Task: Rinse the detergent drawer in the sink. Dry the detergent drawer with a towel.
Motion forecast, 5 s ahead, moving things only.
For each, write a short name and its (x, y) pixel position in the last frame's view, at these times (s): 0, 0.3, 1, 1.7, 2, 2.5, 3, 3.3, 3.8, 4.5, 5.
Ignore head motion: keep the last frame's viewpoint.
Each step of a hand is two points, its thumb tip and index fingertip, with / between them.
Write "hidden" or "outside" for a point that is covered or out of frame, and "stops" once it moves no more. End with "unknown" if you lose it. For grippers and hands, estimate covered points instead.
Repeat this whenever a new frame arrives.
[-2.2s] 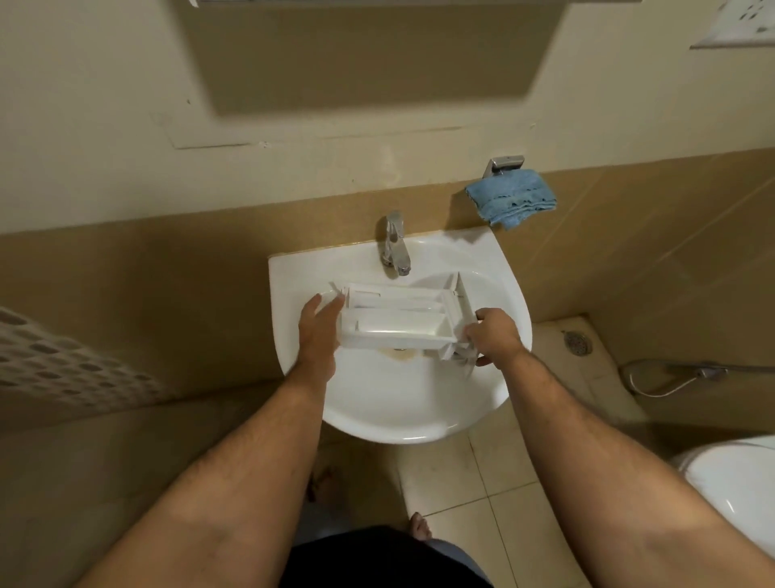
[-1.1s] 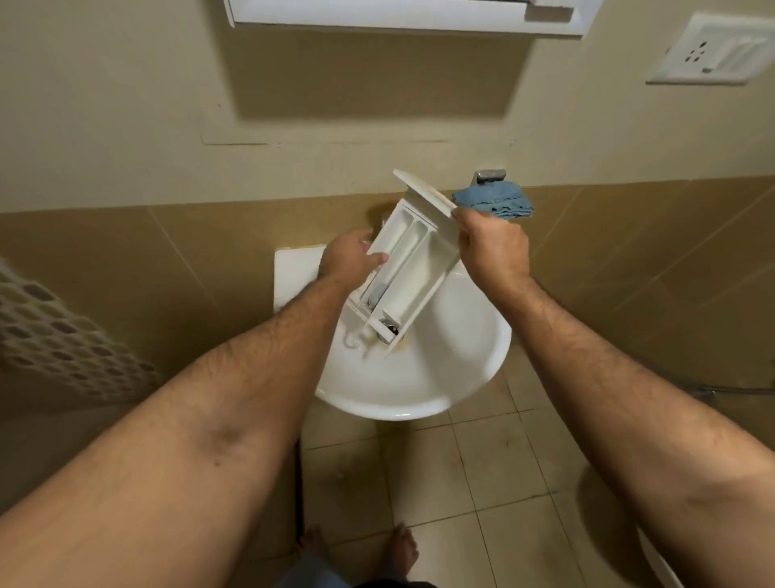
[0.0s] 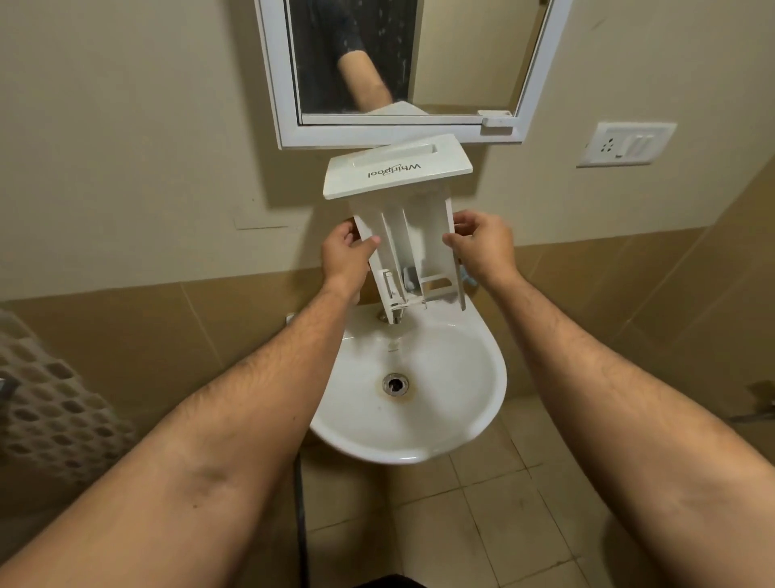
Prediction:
white detergent drawer: (406, 228) (413, 222) (418, 200) (419, 232) (420, 241) (429, 232) (450, 218) (443, 216) (396, 282) (403, 308) (413, 308)
blue towel: (467, 282) (467, 282) (467, 282) (467, 282) (467, 282) (467, 282) (467, 282) (467, 282) (467, 282) (479, 261) (473, 263)
left hand: (379, 241)/(372, 226) (385, 246)/(367, 231) (392, 237)/(381, 219) (395, 270)/(387, 253) (398, 278)/(391, 259) (406, 269)/(402, 251) (425, 254)/(422, 238) (418, 251)/(412, 239) (382, 308)/(369, 292) (390, 322)/(378, 321) (398, 316)/(390, 317)
right hand: (445, 236)/(443, 225) (459, 229)/(452, 216) (474, 216)/(463, 198) (476, 254)/(465, 241) (476, 262)/(464, 250) (486, 254)/(473, 243) (505, 235)/(494, 225) (499, 232)/(489, 221) (440, 254)/(429, 252) (492, 283)/(481, 268) (478, 276)/(473, 268)

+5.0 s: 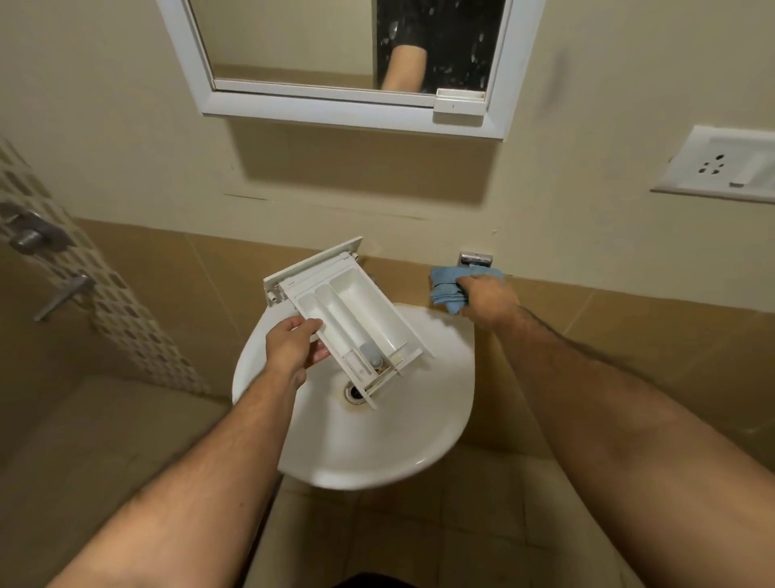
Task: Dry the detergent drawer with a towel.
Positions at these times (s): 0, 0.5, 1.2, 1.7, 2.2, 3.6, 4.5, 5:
white detergent drawer: (346, 318) (350, 319) (283, 314) outside outside hidden hidden hidden
blue towel: (455, 287) (453, 291) (356, 276) (32, 349) outside hidden hidden hidden
left hand: (320, 322)/(315, 320) (320, 320)/(316, 317) (248, 321)/(249, 323) outside outside unknown
right hand: (459, 305)/(461, 293) (472, 295)/(466, 294) (377, 264)/(363, 253) (84, 320)/(81, 304) outside unknown

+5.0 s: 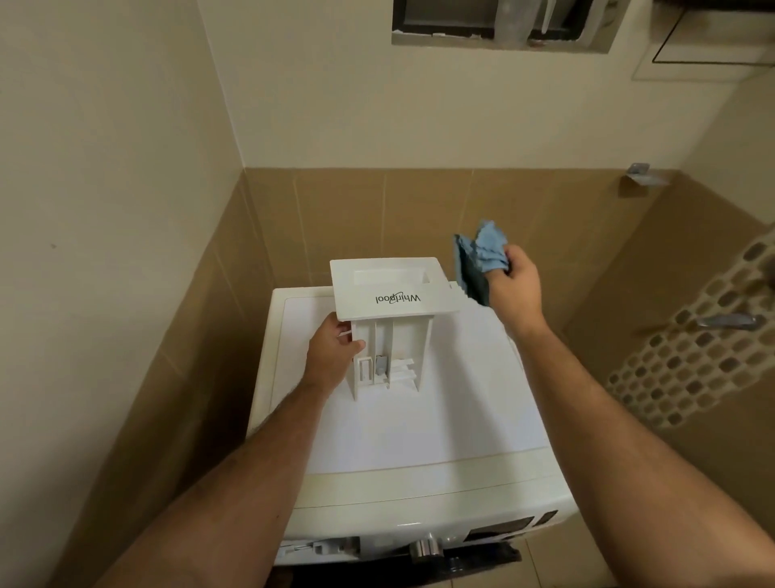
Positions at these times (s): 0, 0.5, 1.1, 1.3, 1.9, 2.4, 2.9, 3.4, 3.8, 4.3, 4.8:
white detergent drawer: (391, 323) (386, 332) (383, 335) (386, 327) (395, 306) (395, 302) (393, 301) (390, 302) (392, 302) (385, 308) (390, 304)
blue towel: (481, 259) (392, 306) (390, 311) (383, 313) (386, 310) (394, 308) (411, 310) (427, 306) (395, 318) (419, 280) (377, 272)
left hand: (362, 345)/(356, 316) (366, 348)/(353, 318) (329, 274)/(345, 279) (341, 289)/(348, 280) (345, 290)/(347, 277) (347, 288)/(347, 276) (349, 289)/(347, 277) (344, 291)/(340, 280) (341, 291)/(340, 280) stops
right hand: (492, 266)/(483, 259) (391, 326)/(388, 295) (393, 336)/(385, 298) (376, 340)/(366, 302) (347, 333)/(356, 298) (364, 330)/(365, 303) (393, 337)/(388, 309) (414, 327)/(410, 302) (386, 352)/(371, 324) (431, 291)/(427, 266) (355, 291)/(349, 264)

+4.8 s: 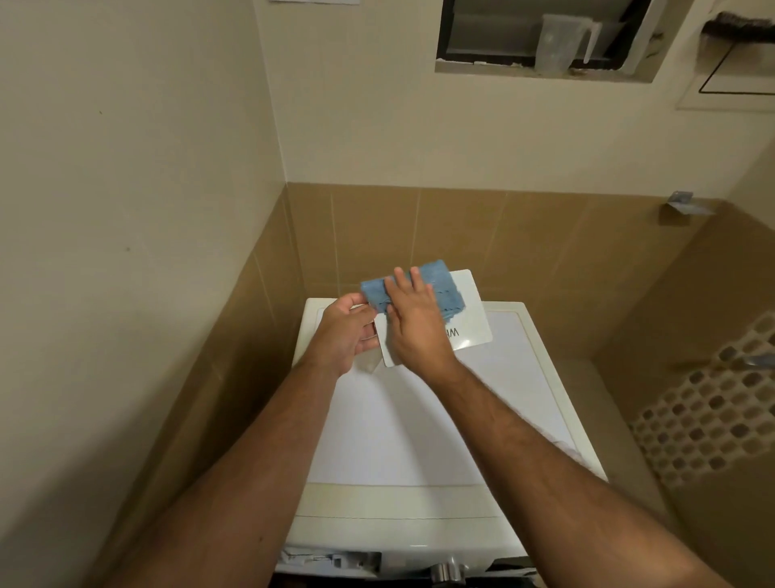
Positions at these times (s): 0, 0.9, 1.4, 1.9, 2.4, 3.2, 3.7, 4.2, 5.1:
blue towel: (415, 289) (396, 292) (403, 328) (397, 309) (420, 313) (429, 309) (376, 286) (372, 315) (390, 275)
left hand: (374, 306)/(379, 295) (344, 274)/(377, 290) (369, 288)/(371, 291) (371, 288)/(373, 293) (370, 288)/(374, 294) (373, 283)/(375, 288) (368, 301)/(386, 290) (381, 294)/(381, 293) (380, 291)/(381, 291)
right hand: (393, 305)/(389, 279) (377, 316)/(360, 295) (400, 366)/(371, 345) (412, 320)/(406, 317) (431, 307)/(434, 313) (433, 313)/(433, 319) (384, 298)/(373, 286) (376, 328)/(366, 315) (402, 276)/(384, 259)

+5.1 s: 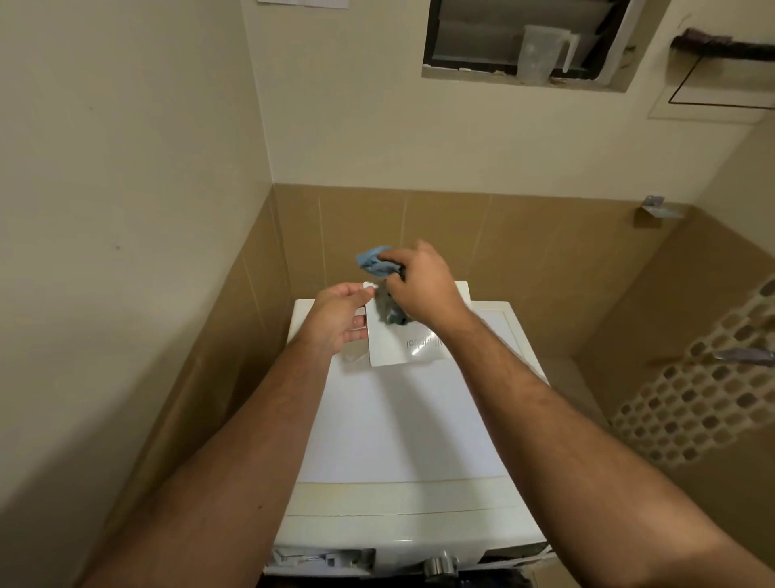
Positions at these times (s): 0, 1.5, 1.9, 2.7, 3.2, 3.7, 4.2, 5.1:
white detergent drawer: (414, 327) (409, 313) (412, 311) (441, 316) (456, 361) (429, 374) (422, 391) (418, 395)
blue towel: (384, 273) (399, 361) (449, 341) (471, 319) (438, 356) (400, 393) (413, 395) (431, 419)
left hand: (373, 289)/(374, 289) (358, 292)/(359, 292) (356, 294)/(356, 294) (381, 351)/(382, 355) (375, 353)/(375, 361) (372, 386)/(369, 393) (376, 397)/(373, 400) (363, 388)/(366, 396)
right hand: (395, 274)/(377, 258) (401, 362)/(415, 347) (458, 325)/(459, 321) (457, 307)/(457, 293) (446, 365)/(441, 362) (420, 400)/(412, 402) (418, 410)/(411, 405) (440, 424)/(433, 416)

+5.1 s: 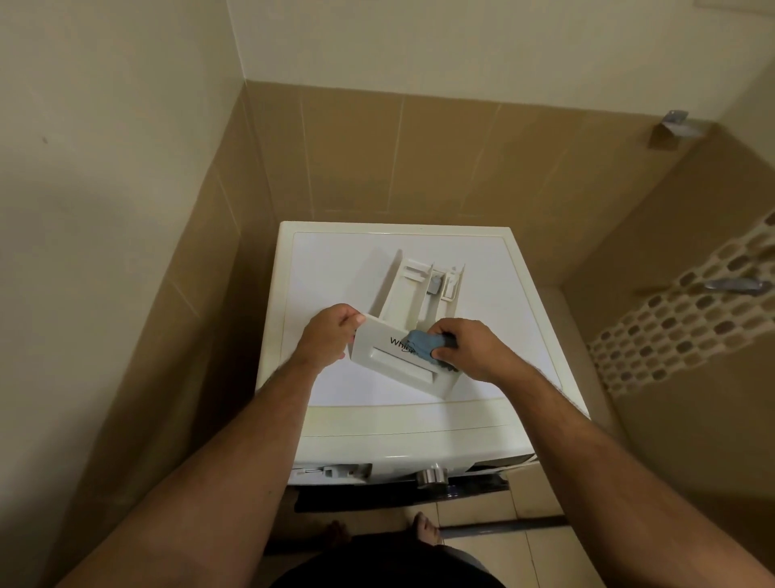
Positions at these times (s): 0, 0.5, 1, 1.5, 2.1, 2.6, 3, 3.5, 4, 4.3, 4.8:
white detergent drawer: (415, 323) (423, 319) (426, 319) (429, 314) (428, 323) stops
blue towel: (429, 346) (452, 323) (451, 319) (466, 315) (398, 301) (394, 325) (402, 354) (409, 339) (414, 346) (429, 346) (436, 345)
left hand: (357, 315)/(361, 323) (364, 303)/(355, 310) (382, 300)/(371, 307) (389, 297)/(370, 302) (379, 287)/(368, 282) (377, 285)/(367, 282) (375, 283)/(369, 282) (393, 296)/(372, 295) (382, 296)/(365, 289) (382, 296)/(366, 287) (385, 297)/(369, 274)
right hand: (438, 351)/(431, 343) (453, 320)/(459, 301) (457, 308)/(453, 302) (481, 311)/(475, 306) (403, 292)/(396, 295) (404, 327)/(392, 336) (415, 362)/(399, 364) (424, 349)/(414, 355) (426, 349)/(417, 340) (438, 348)/(434, 346) (454, 346)/(440, 343)

